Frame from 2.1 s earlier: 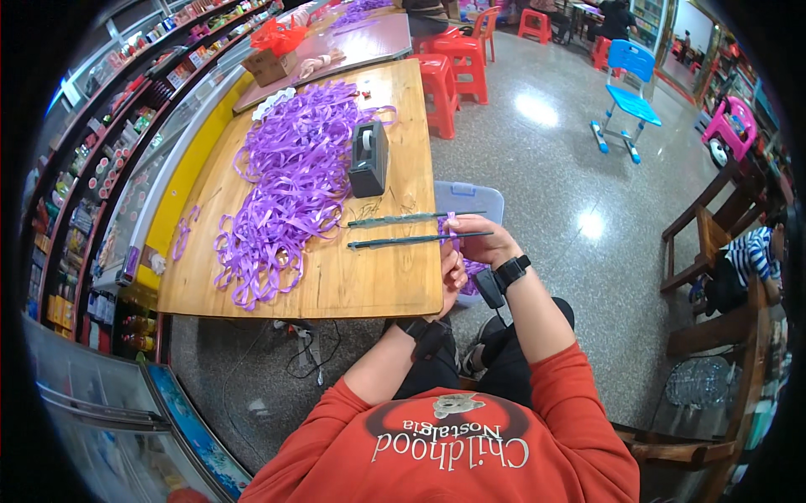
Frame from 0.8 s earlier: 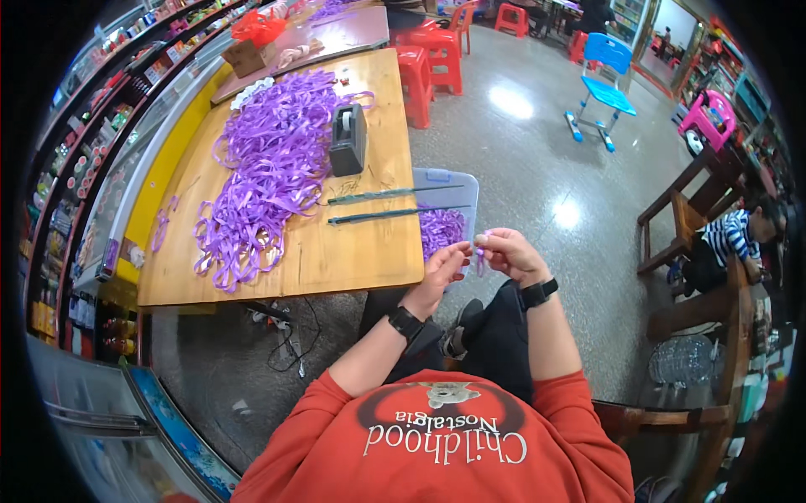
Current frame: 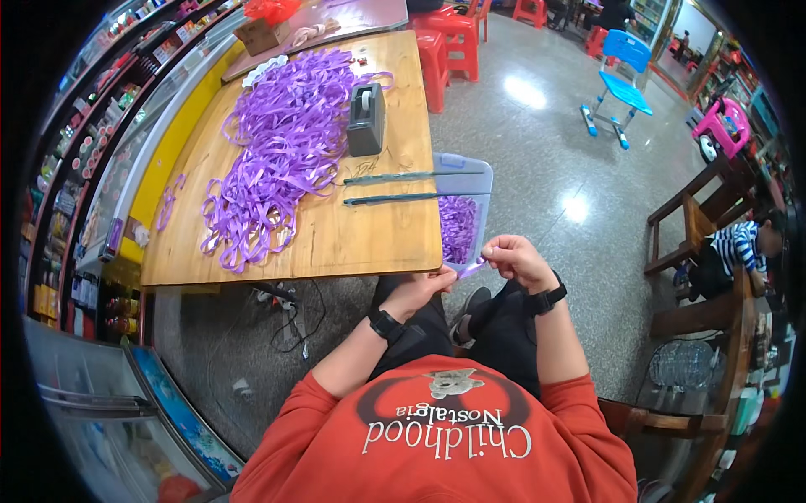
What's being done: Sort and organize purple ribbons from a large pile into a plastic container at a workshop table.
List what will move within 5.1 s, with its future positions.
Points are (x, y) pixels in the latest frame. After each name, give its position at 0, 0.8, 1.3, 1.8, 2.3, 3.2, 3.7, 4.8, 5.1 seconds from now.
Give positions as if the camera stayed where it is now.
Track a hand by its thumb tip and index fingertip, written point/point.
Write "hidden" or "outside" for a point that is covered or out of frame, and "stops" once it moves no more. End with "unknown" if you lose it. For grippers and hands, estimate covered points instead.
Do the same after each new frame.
purple satin ribbon: (475, 265) (484, 252) (480, 274) (484, 263) (483, 261) hidden hidden hidden hidden
purple satin ribbon: hidden hidden hidden hidden hidden hidden (317, 188) (404, 133) (482, 168)
left hand: (454, 275)/(456, 276) (476, 252)/(480, 269) (476, 256)/(487, 277) (477, 259)/(487, 276) (478, 264)/(486, 281) (417, 279)/(429, 287) (381, 291)/(398, 291) (320, 134)/(325, 137) (367, 173)/(365, 173)
right hand: (486, 250)/(486, 255) (494, 245)/(485, 242) (492, 254)/(489, 257) (501, 239)/(489, 238) (485, 254)/(483, 259) (474, 253)/(469, 256) (327, 211)/(327, 202) (526, 154)/(519, 134) (586, 161)/(584, 134)

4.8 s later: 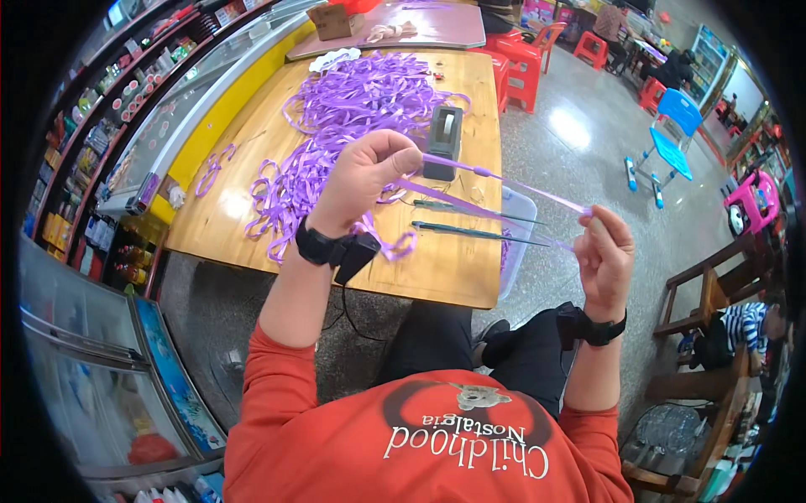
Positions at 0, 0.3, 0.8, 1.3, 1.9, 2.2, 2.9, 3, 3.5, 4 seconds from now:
purple satin ribbon: (497, 179) (558, 230) (516, 325) (536, 290) (505, 223) (543, 228) (505, 226) (505, 230) (507, 237) (501, 273)
left hand: (416, 156)/(418, 160) (449, 205)/(445, 204) (518, 286)/(528, 278) (532, 287)/(538, 298) (509, 245)/(517, 250) (528, 258)/(537, 264) (504, 241)/(514, 245) (505, 246)/(514, 251) (498, 266)/(507, 275) (493, 330)/(495, 327)
right hand: (595, 224)/(594, 204) (643, 243)/(648, 219) (542, 315)/(533, 307) (568, 236)/(564, 231) (523, 202)/(518, 196) (555, 197)/(551, 190) (507, 229)/(503, 214) (505, 229)/(503, 223) (505, 260)/(502, 259) (486, 321)/(482, 325)

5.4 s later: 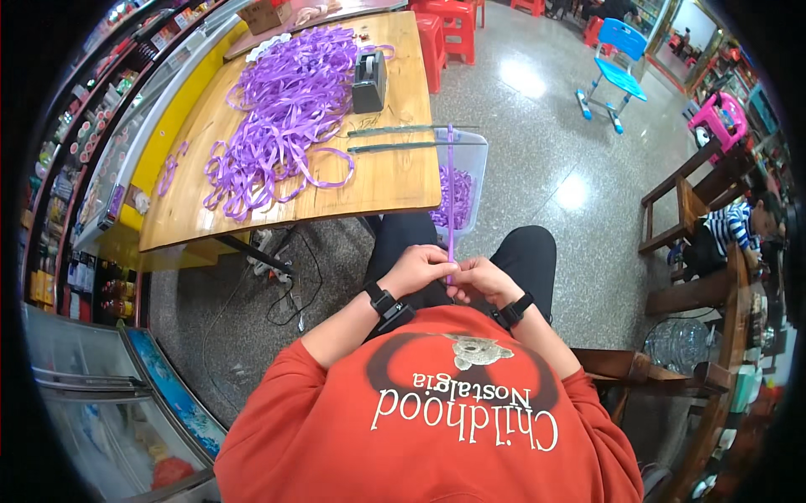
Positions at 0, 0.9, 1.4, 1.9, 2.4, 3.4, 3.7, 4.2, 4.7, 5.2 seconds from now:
purple satin ribbon: (451, 214) (450, 161) (447, 162) (452, 202) (452, 208) (457, 201) (455, 201) (455, 197) (450, 124) (454, 141)
left hand: (454, 266)/(452, 267) (449, 186)/(443, 191) (448, 194)/(440, 190) (450, 271)/(447, 271) (450, 299)/(449, 291) (458, 299)/(459, 289) (453, 290)/(456, 280) (450, 274)/(456, 262) (431, 277)/(442, 257) (433, 256)/(441, 250)
right hand: (450, 275)/(449, 283) (456, 163)/(450, 165) (448, 156)/(448, 162) (447, 161)/(452, 166) (458, 161)/(463, 160) (454, 157)/(456, 172) (457, 160)/(457, 168) (461, 189)/(450, 177) (449, 93)/(447, 90) (451, 120)/(453, 123)

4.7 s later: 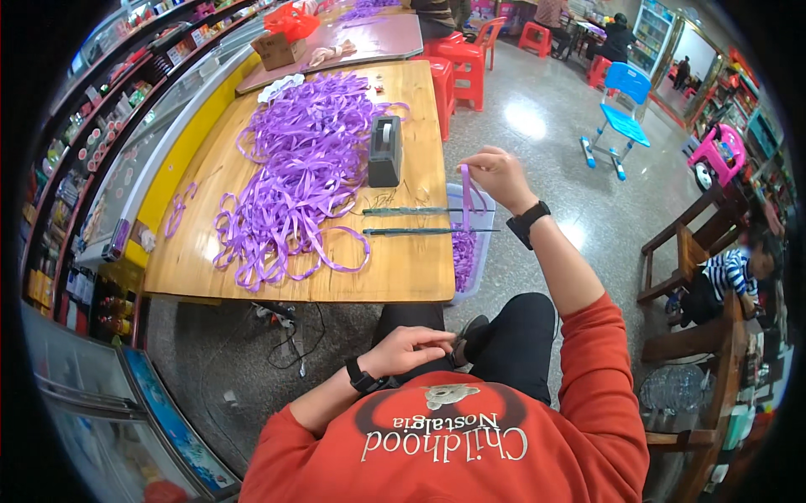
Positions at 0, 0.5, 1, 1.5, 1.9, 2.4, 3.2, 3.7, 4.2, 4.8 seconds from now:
purple satin ribbon: (466, 201) (467, 211) (458, 236) (465, 247) (464, 250) (464, 251) (467, 253) (465, 252) (469, 201) (466, 222)
left hand: (440, 355)/(452, 336) (442, 329)/(449, 321) (456, 264)/(457, 258) (466, 281)/(462, 287) (464, 294)/(462, 297) (454, 309)/(454, 310) (461, 319)/(463, 310) (459, 322)/(465, 308) (448, 326)/(456, 303) (443, 274)/(439, 257)
right hand: (467, 168)/(465, 165) (465, 189)/(466, 191) (456, 270)/(461, 276) (471, 264)/(474, 259) (475, 268)/(464, 261) (471, 268)/(465, 263) (475, 278)/(466, 272) (473, 280)/(462, 271) (472, 178)/(470, 178) (462, 199)/(462, 206)

